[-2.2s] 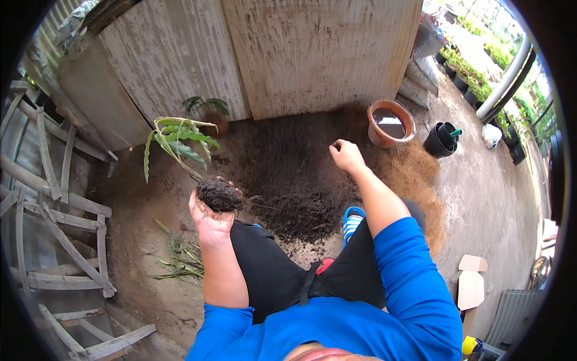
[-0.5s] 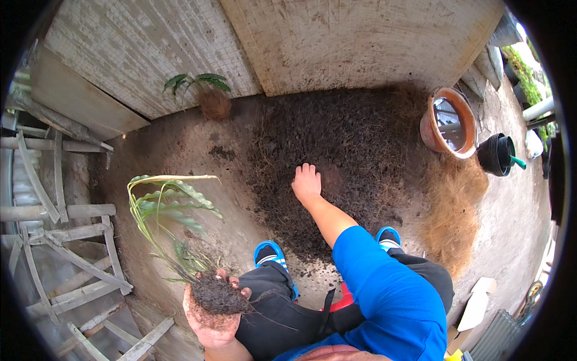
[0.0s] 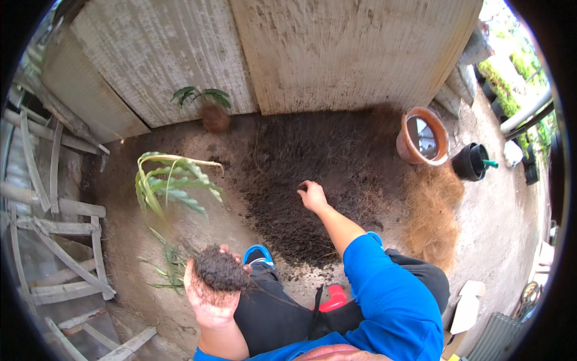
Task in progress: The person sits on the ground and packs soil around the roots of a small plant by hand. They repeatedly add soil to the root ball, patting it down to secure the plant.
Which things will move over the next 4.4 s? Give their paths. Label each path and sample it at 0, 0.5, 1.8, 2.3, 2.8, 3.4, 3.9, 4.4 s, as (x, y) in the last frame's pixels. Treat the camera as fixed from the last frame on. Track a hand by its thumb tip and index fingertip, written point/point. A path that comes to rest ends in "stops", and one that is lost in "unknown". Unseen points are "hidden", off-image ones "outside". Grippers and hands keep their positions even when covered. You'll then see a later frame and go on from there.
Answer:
leafy plant with soil root ball: (217, 268) (220, 262) (264, 224) (294, 203) (293, 207) (303, 212) stops
handful of dark soil: (302, 188) (318, 176) (318, 186) (330, 185) (306, 201) hidden hidden hidden
left hand: (190, 261)/(211, 250) (193, 249)/(214, 247) (234, 209)/(253, 207) (268, 181)/(285, 180) (265, 194)/(280, 191) (276, 198)/(294, 197) stops
right hand: (300, 191)/(303, 187) (321, 169)/(317, 167) (326, 175)/(320, 169) (340, 173)/(334, 165) (310, 203)/(306, 185) (315, 203)/(313, 201) (318, 201)/(311, 191) (318, 203)/(310, 189)

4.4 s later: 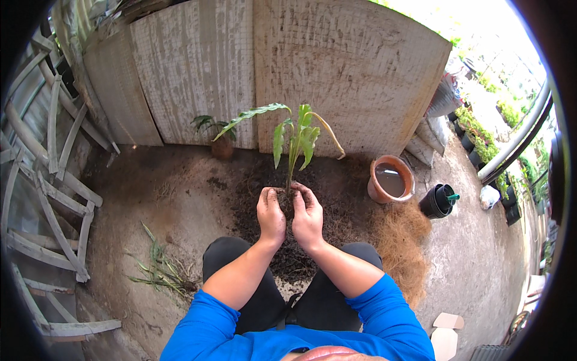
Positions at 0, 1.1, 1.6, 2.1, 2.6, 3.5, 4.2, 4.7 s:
leafy plant with soil root ball: (287, 199) (278, 200) (280, 200) (277, 202) (275, 202) (273, 200) (272, 203) (276, 204)
left hand: (271, 191)/(281, 194) (265, 188)/(275, 186) (269, 185)/(280, 183) (267, 187)/(282, 181) (267, 188)/(280, 182) (260, 187)/(277, 180) (262, 189)/(277, 184) (267, 191)/(281, 188)
right hand: (296, 193)/(292, 186) (288, 197)/(283, 180) (291, 196)/(287, 179) (285, 199)/(282, 186) (283, 201)/(280, 186) (280, 212)/(283, 180) (277, 214)/(277, 190) (281, 213)/(280, 193)

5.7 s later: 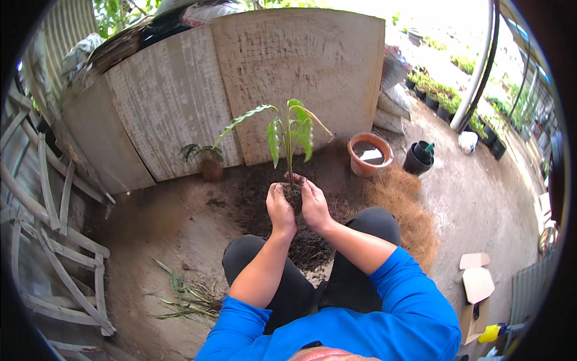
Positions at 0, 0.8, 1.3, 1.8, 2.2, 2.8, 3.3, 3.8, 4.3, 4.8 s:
leafy plant with soil root ball: (292, 194) (303, 189) (333, 172) stops
left hand: (278, 185)/(287, 186) (286, 183)/(295, 183) (318, 157)/(322, 158) (324, 148)/(318, 149) (331, 148)/(312, 143) (327, 168)/(323, 160) (323, 173)/(321, 162) (329, 174)/(331, 158) (326, 172)/(323, 166) (328, 180)/(325, 168)
right hand: (302, 181)/(290, 176) (312, 178)/(301, 174) (344, 163)/(330, 162) (348, 161)/(334, 159) (344, 164)/(330, 165) (340, 158)/(329, 157) (341, 155)/(327, 157) (338, 155)/(327, 156) (330, 162)/(328, 157) (339, 156)/(332, 154)

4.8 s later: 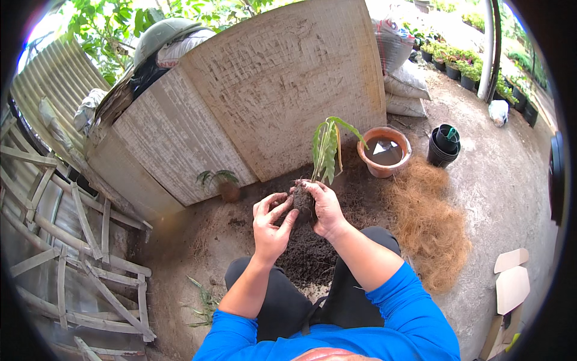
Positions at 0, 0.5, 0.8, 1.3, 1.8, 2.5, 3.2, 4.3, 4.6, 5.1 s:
leafy plant with soil root ball: (304, 199) (303, 202) (305, 201) (309, 200) (307, 200) (310, 202) (298, 203) (275, 220) stops
left hand: (295, 213)/(291, 200) (299, 220)/(292, 200) (297, 226)/(292, 210) (303, 227)/(298, 212) (301, 223)/(295, 207) (300, 229)/(294, 216) (280, 228)/(270, 219) (254, 229)/(265, 213) (260, 230)/(267, 215) (272, 235)/(271, 215)
right hand: (307, 184)/(301, 182) (302, 193)/(301, 186) (298, 199)/(300, 189) (302, 199)/(303, 189) (300, 202)/(303, 189) (303, 195)/(308, 186) (289, 200)/(296, 189) (275, 208)/(274, 206) stops

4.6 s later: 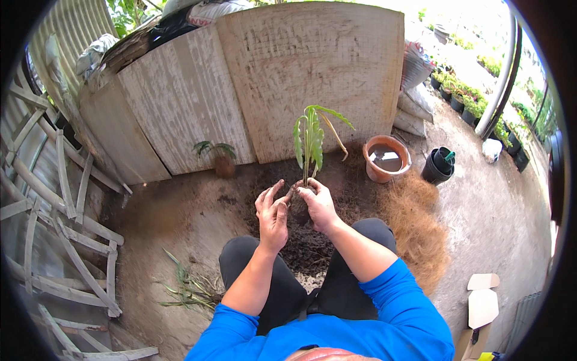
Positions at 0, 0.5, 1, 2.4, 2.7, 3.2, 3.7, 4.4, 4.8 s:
leafy plant with soil root ball: (299, 199) (301, 198) (293, 198) (235, 223) (239, 222) (241, 222) (242, 223) (249, 216) (265, 213)
handful of dark soil: hidden hidden hidden hidden hidden hidden hidden (297, 190) (319, 185)
left hand: (285, 205)/(290, 191) (298, 211)/(294, 191) (283, 206)/(284, 193) (219, 216)/(232, 206) (226, 216)/(237, 206) (225, 216)/(240, 207) (225, 216)/(241, 208) (225, 205)/(246, 201) (237, 203)/(260, 199)
right hand: (299, 190)/(297, 187) (300, 189)/(298, 187) (293, 190)/(292, 187) (313, 204)/(313, 201) (313, 223)/(318, 220) (296, 221)/(298, 213) (299, 227)/(298, 225) (292, 184)/(291, 186) (312, 175)/(311, 173)

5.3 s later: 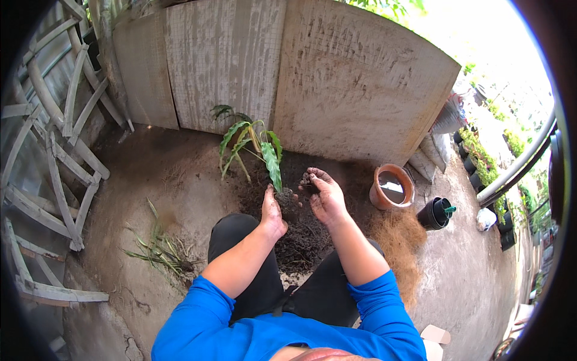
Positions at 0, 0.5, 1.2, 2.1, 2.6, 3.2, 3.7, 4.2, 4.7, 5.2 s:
leafy plant with soil root ball: (286, 202) (282, 195) (279, 195) (298, 207) (296, 203) (300, 192) (288, 193) (282, 189) (295, 194) (310, 196)
left hand: (268, 184)/(287, 189) (268, 179)/(289, 178) (269, 180)/(285, 172) (297, 189)/(310, 183) (295, 187)/(309, 182) (301, 175)/(314, 176) (292, 170)/(303, 175) (283, 164)/(292, 171) (295, 164)/(304, 170) (320, 171)/(317, 180)
right hand: (314, 176)/(310, 171) (293, 183)/(290, 178) (283, 188)/(285, 169) (303, 194)/(307, 177) (298, 191)/(305, 174) (308, 178)/(309, 165) (297, 172)/(300, 162) (291, 172)/(293, 157) (306, 174)/(308, 161) (333, 172)/(323, 157)

